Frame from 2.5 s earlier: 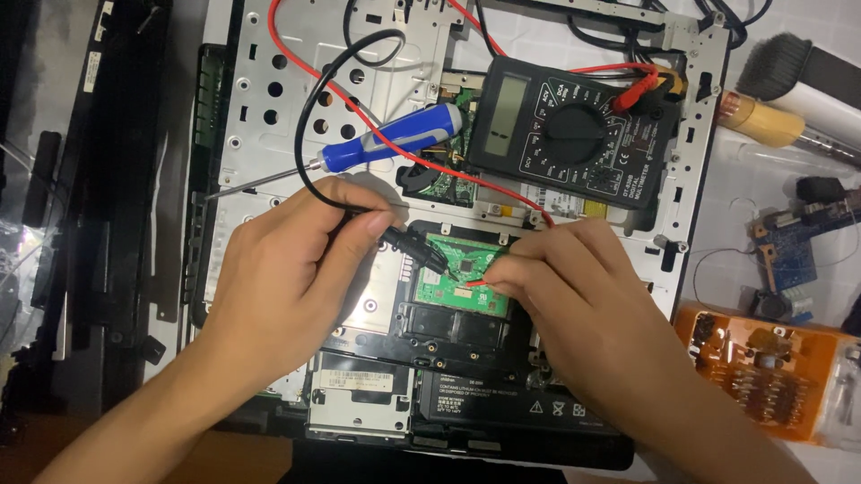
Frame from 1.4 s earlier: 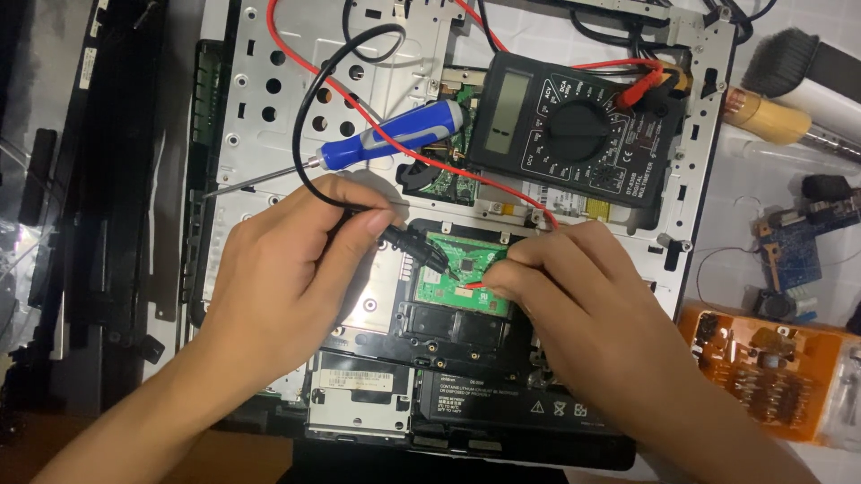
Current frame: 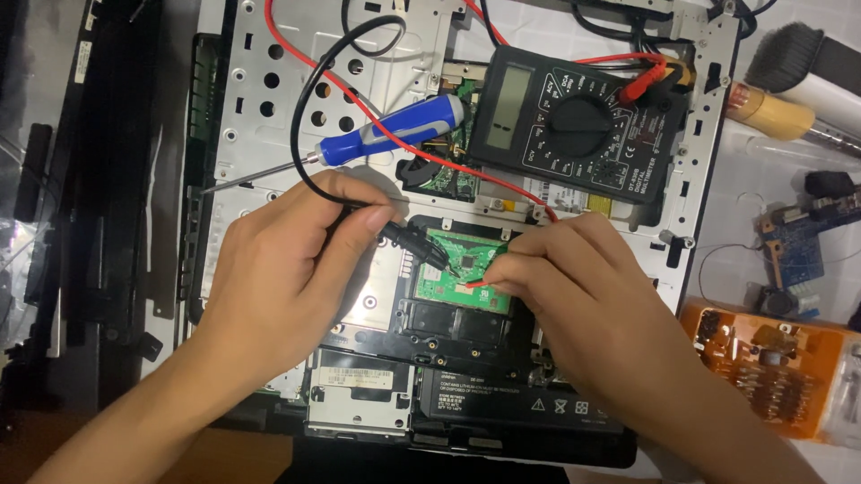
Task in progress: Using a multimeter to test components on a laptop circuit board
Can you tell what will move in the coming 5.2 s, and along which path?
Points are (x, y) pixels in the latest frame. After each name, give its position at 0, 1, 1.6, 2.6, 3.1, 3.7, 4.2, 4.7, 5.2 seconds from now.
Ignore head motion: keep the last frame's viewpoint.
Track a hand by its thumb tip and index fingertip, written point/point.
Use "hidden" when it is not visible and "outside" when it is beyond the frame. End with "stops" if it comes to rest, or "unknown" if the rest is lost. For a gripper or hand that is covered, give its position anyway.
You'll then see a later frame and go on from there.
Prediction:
red multimeter probe: (484, 282) (485, 281) (484, 280) (492, 264) (492, 262) (489, 262) (489, 254) (487, 255) (495, 248)
right hand: (522, 271)/(494, 279) (512, 277)/(494, 280) (511, 277)/(494, 277) (513, 268)/(508, 260) (512, 271)/(508, 259) (512, 269)/(505, 261) (521, 257)/(503, 250) (516, 263)/(497, 254) (520, 259)/(507, 241)

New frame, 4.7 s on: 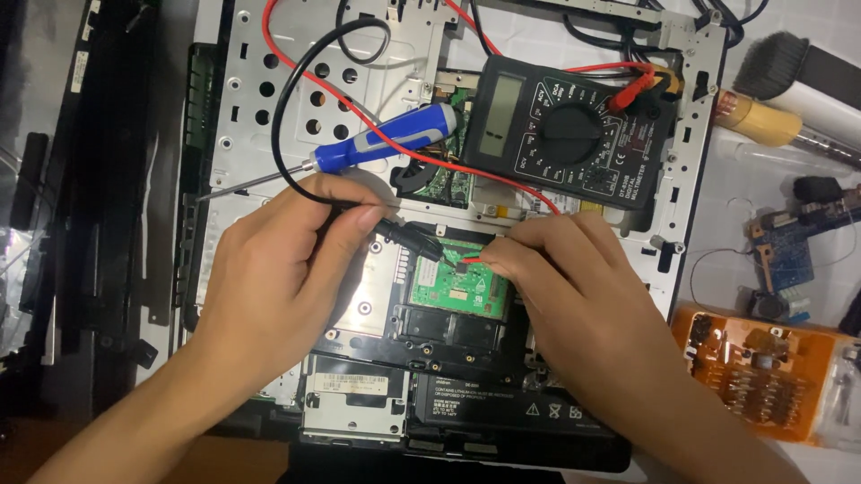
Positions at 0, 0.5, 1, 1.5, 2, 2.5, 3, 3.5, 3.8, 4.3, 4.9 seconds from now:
red multimeter probe: (480, 259) (488, 253) (484, 271) (481, 269) (479, 270) stops
right hand: (509, 268)/(489, 259) (512, 263)/(499, 246) (507, 280)/(498, 270) (503, 275)/(496, 271) (502, 275)/(496, 270) (496, 282)/(490, 278) (503, 282)/(491, 280) (492, 287)/(490, 278) stops

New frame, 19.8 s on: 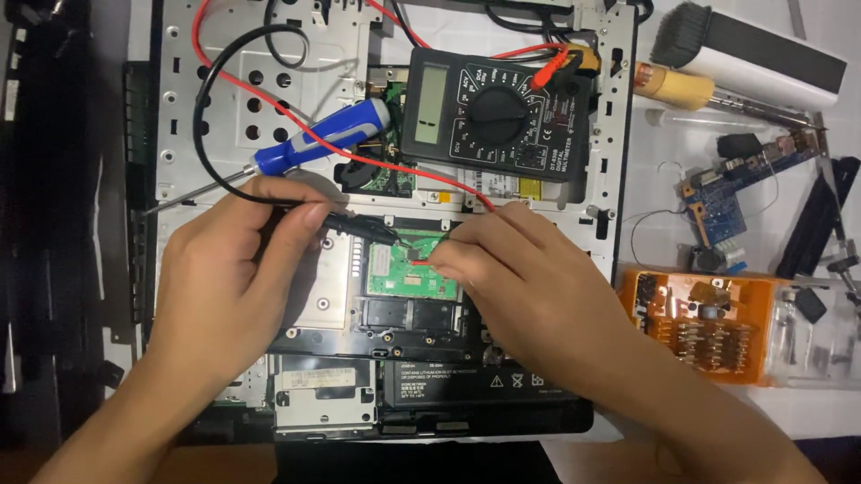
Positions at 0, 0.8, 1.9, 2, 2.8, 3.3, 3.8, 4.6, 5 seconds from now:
black multimeter probe: (361, 227) (360, 227) (344, 227) (346, 229) (348, 219) (381, 238) (213, 184) hidden hidden
red multimeter probe: (428, 262) (431, 263) (461, 231) (462, 235) (460, 230) (438, 225) (216, 166) (257, 377) (257, 377)
left hand: (309, 209)/(324, 208) (311, 210)/(323, 206) (285, 199)/(307, 202) (289, 202)/(307, 205) (296, 203)/(316, 202) (417, 271)/(447, 187) (172, 130)/(190, 131) (517, 113)/(516, 115) (492, 132)/(544, 97)
right hand: (463, 257)/(436, 262) (456, 263)/(430, 263) (482, 234)/(468, 227) (480, 239)/(469, 231) (478, 235)/(460, 228) (461, 253)/(465, 192) (581, 155)/(582, 101) (550, 193)/(579, 58) (546, 196)/(579, 50)

